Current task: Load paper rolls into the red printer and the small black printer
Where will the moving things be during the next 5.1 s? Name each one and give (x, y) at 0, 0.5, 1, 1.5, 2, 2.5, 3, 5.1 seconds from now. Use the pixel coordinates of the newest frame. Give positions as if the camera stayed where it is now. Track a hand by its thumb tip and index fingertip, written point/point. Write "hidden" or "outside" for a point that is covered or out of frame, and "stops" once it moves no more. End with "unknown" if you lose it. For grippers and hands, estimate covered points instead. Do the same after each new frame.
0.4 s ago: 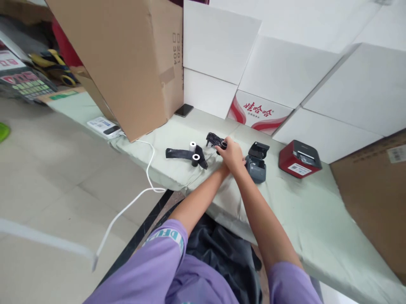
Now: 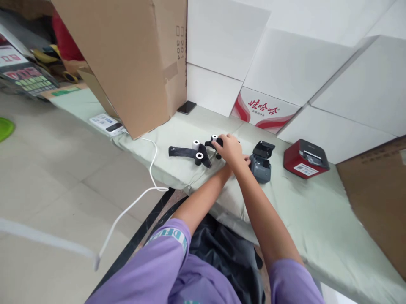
small black printer: (261, 166) (260, 166) (256, 172) (260, 169) (261, 169) (261, 169) (261, 169) (322, 199)
red printer: (306, 160) (306, 160) (306, 160) (306, 160) (306, 160) (306, 160) (306, 160) (296, 152)
white paper roll with black tail: (196, 145) (195, 142) (259, 143) (265, 159) (262, 162) (260, 163) hidden hidden
left hand: (249, 162)/(247, 165) (249, 162)/(248, 165) (249, 162)/(248, 165) (249, 162)/(248, 165) (249, 162)/(247, 165) (249, 161)/(250, 157) (255, 160)/(251, 156) (289, 151)/(287, 148)
right hand: (213, 142)/(217, 139) (194, 145)/(191, 140) (263, 145)/(264, 138) (269, 162)/(270, 158) (265, 162)/(265, 159) (276, 158)/(273, 151) (265, 165)/(269, 154) (307, 157)/(302, 156)

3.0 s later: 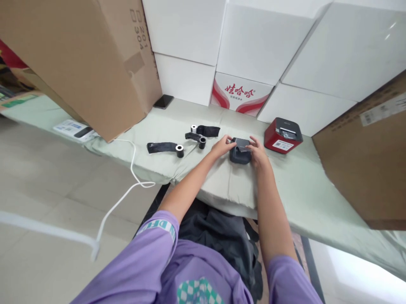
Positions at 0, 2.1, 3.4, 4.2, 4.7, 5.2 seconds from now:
small black printer: (240, 151) (294, 168) stops
red printer: (283, 136) (272, 130) (246, 150) stops
paper roll with crinkled black tail: hidden hidden (247, 147) (247, 137) (203, 115) (189, 118)
left hand: (236, 143)/(232, 141) (264, 129)/(263, 127) (235, 142)/(235, 137) (247, 138)/(253, 131) (204, 119)/(201, 115) (191, 122)/(184, 119)
right hand: (245, 146)/(248, 136) (280, 133)/(277, 133) (265, 144)/(259, 140) (265, 144)/(259, 143) stops

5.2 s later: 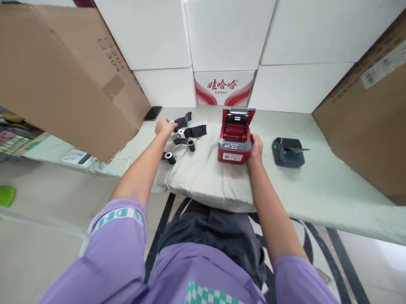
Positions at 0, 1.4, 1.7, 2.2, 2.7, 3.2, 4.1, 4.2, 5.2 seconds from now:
white paper roll with black tail: (182, 133) (182, 133) (184, 132) (184, 130) (179, 119) (204, 117) (234, 127) (235, 133) hidden
paper roll with crinkled black tail: (173, 124) (181, 128) (183, 124) (180, 134) stops
left hand: (178, 127)/(172, 126) (183, 136)/(185, 133) (184, 130)/(185, 127) (187, 134)/(186, 132) (187, 120)/(183, 120) (213, 116)/(211, 111) (237, 131)/(240, 129) (235, 134)/(237, 134) (234, 162)/(236, 158)
right hand: (253, 134)/(249, 135) (253, 134)/(249, 135) (253, 133)/(249, 135) (253, 134)/(249, 135) (253, 134)/(249, 135) (253, 134)/(249, 135) (249, 133)/(247, 136) (250, 134)/(248, 136) (257, 127)/(249, 126)

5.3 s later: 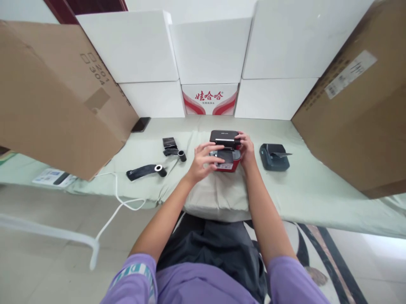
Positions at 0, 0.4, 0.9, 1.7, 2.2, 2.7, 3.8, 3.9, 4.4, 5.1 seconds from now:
small black printer: (274, 157) (274, 157) (274, 157) (274, 157) (274, 157) (219, 151) stops
red printer: (226, 151) (224, 151) (225, 150) (256, 129) stops
left hand: (219, 161)/(224, 159) (214, 144)/(213, 131) (222, 167)/(209, 140) unknown
right hand: (241, 138)/(236, 138) (236, 144)/(239, 134) (229, 166)/(232, 141) (259, 135)/(264, 115) (287, 151)/(280, 150) (227, 143)/(226, 140) (233, 143)/(226, 144) (232, 143)/(226, 144) (223, 132)/(224, 142) (232, 133)/(229, 142)

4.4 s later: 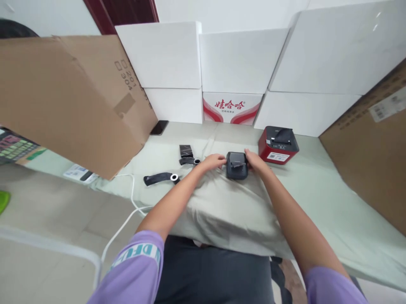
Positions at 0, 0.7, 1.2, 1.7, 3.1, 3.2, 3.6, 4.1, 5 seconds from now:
right hand: (242, 145)/(241, 156) (252, 148)/(248, 157) (249, 148)/(242, 154) (251, 148)/(243, 154) (250, 149)/(242, 154) (250, 149)/(242, 154) (250, 149)/(242, 154) (250, 149)/(242, 154) (246, 151)/(239, 151)

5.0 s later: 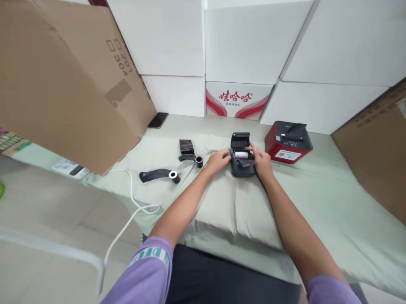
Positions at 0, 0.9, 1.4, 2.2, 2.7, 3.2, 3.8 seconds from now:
white paper roll with black tail: (241, 155) (245, 146) (179, 145) (181, 163) (181, 166) stops
paper roll with long black tail: (174, 177) (174, 177) (174, 177) (174, 177) (173, 175) (218, 147) (270, 141)
right hand: (253, 148)/(245, 147) (246, 148)/(247, 143) (178, 149)/(178, 139) (175, 166)/(181, 163) (173, 176)/(174, 173) (214, 140)/(207, 125) (274, 139)/(263, 140)

